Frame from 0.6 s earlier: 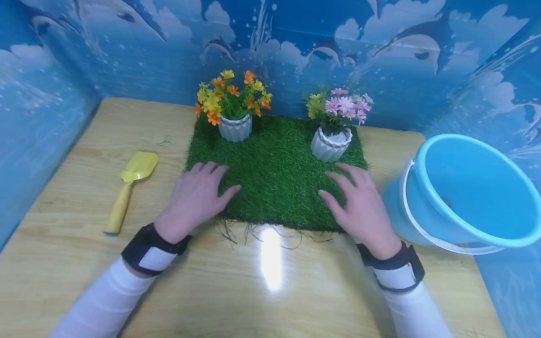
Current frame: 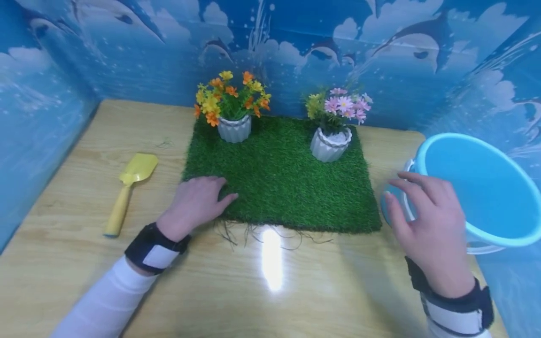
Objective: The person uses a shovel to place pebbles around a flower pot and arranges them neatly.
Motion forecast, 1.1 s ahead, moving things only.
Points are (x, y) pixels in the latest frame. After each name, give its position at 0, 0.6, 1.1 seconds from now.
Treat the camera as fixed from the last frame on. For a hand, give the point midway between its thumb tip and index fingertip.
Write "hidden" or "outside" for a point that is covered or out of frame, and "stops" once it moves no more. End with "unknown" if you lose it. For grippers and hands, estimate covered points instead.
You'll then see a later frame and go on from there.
light blue plastic bucket: (469, 192) (460, 189) (457, 207)
right hand: (389, 188) (432, 193) (423, 213)

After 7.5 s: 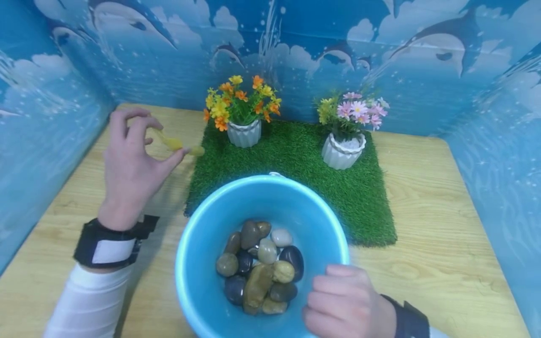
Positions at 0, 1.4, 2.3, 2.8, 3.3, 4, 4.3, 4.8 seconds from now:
yellow toy shovel: (169, 142) (237, 222) (263, 247) (277, 241) (284, 243) (284, 233) (288, 232) (291, 241)
left hand: (168, 138) (192, 232) (215, 264) (227, 264) (227, 264) (204, 264) (196, 265) (196, 263)

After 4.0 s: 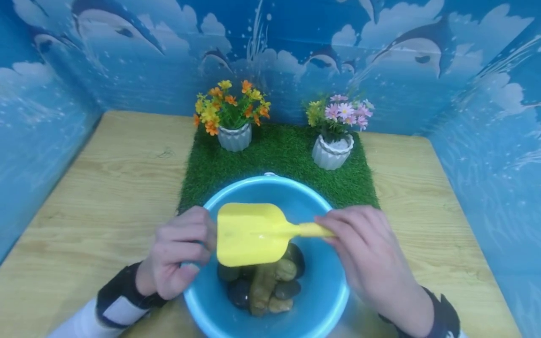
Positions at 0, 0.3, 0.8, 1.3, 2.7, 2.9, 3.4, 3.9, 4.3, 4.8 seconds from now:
light blue plastic bucket: (267, 260) (267, 258) (266, 257) (266, 256) (268, 258) (268, 258) (268, 255) (271, 251) (268, 249) (267, 247)
yellow toy shovel: (276, 232) (279, 231) (282, 240) (262, 243) (256, 256) (255, 256) (255, 259) (257, 259) (265, 265) (272, 267)
right hand: (320, 228) (319, 229) (309, 226) (281, 219) (286, 247) (289, 246) (285, 254) (288, 255) (297, 258) (307, 251)

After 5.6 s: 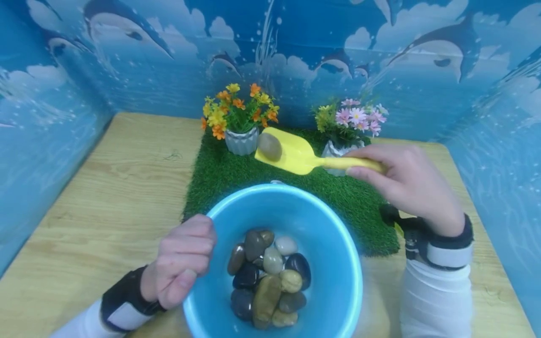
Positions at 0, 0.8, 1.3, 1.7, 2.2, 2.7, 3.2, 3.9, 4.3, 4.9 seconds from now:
yellow toy shovel: (306, 160) (291, 154) (294, 157) (296, 148) (304, 139) (291, 231) (277, 238) (282, 232) (281, 231) (279, 238)
right hand: (344, 168) (310, 165) (310, 167) (315, 159) (341, 151) (329, 215) (298, 228) stops

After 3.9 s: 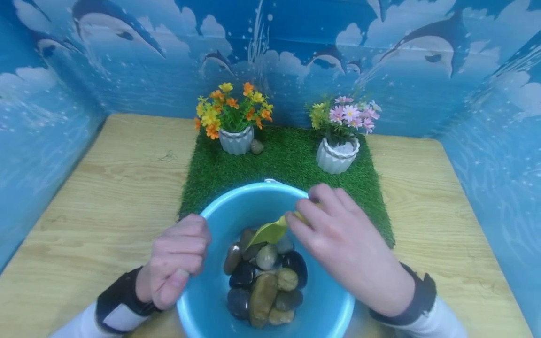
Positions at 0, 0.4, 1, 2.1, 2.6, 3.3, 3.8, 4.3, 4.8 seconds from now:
yellow toy shovel: (276, 230) (274, 229) (273, 236) (269, 245) (264, 269) (256, 271) (261, 276) (274, 261) (276, 172)
pale gray-green oval pebble: (266, 256) (266, 256) (266, 256) (266, 256) (249, 297) (222, 290) (223, 303) (225, 288) (240, 181)
right hand: (294, 222) (296, 219) (295, 224) (300, 224) (289, 243) (282, 261) (294, 257) (305, 244) (308, 172)

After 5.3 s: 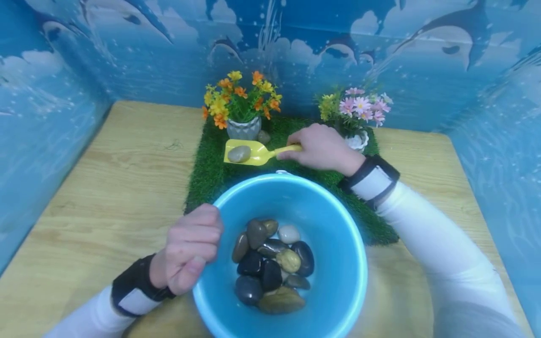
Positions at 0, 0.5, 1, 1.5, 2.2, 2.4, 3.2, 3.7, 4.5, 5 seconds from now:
yellow toy shovel: (260, 154) (247, 151) (243, 149) (240, 137) hidden hidden (266, 244) (264, 257) (280, 222) (284, 144)
pale gray-green oval pebble: (239, 153) (232, 144) stops
dark brown pebble: (256, 233) (256, 233) (256, 233) (256, 233) (256, 233) (256, 233) (236, 247) (239, 268) (234, 236) (254, 138)
right hand: (285, 158) (268, 159) (265, 159) (268, 151) unknown

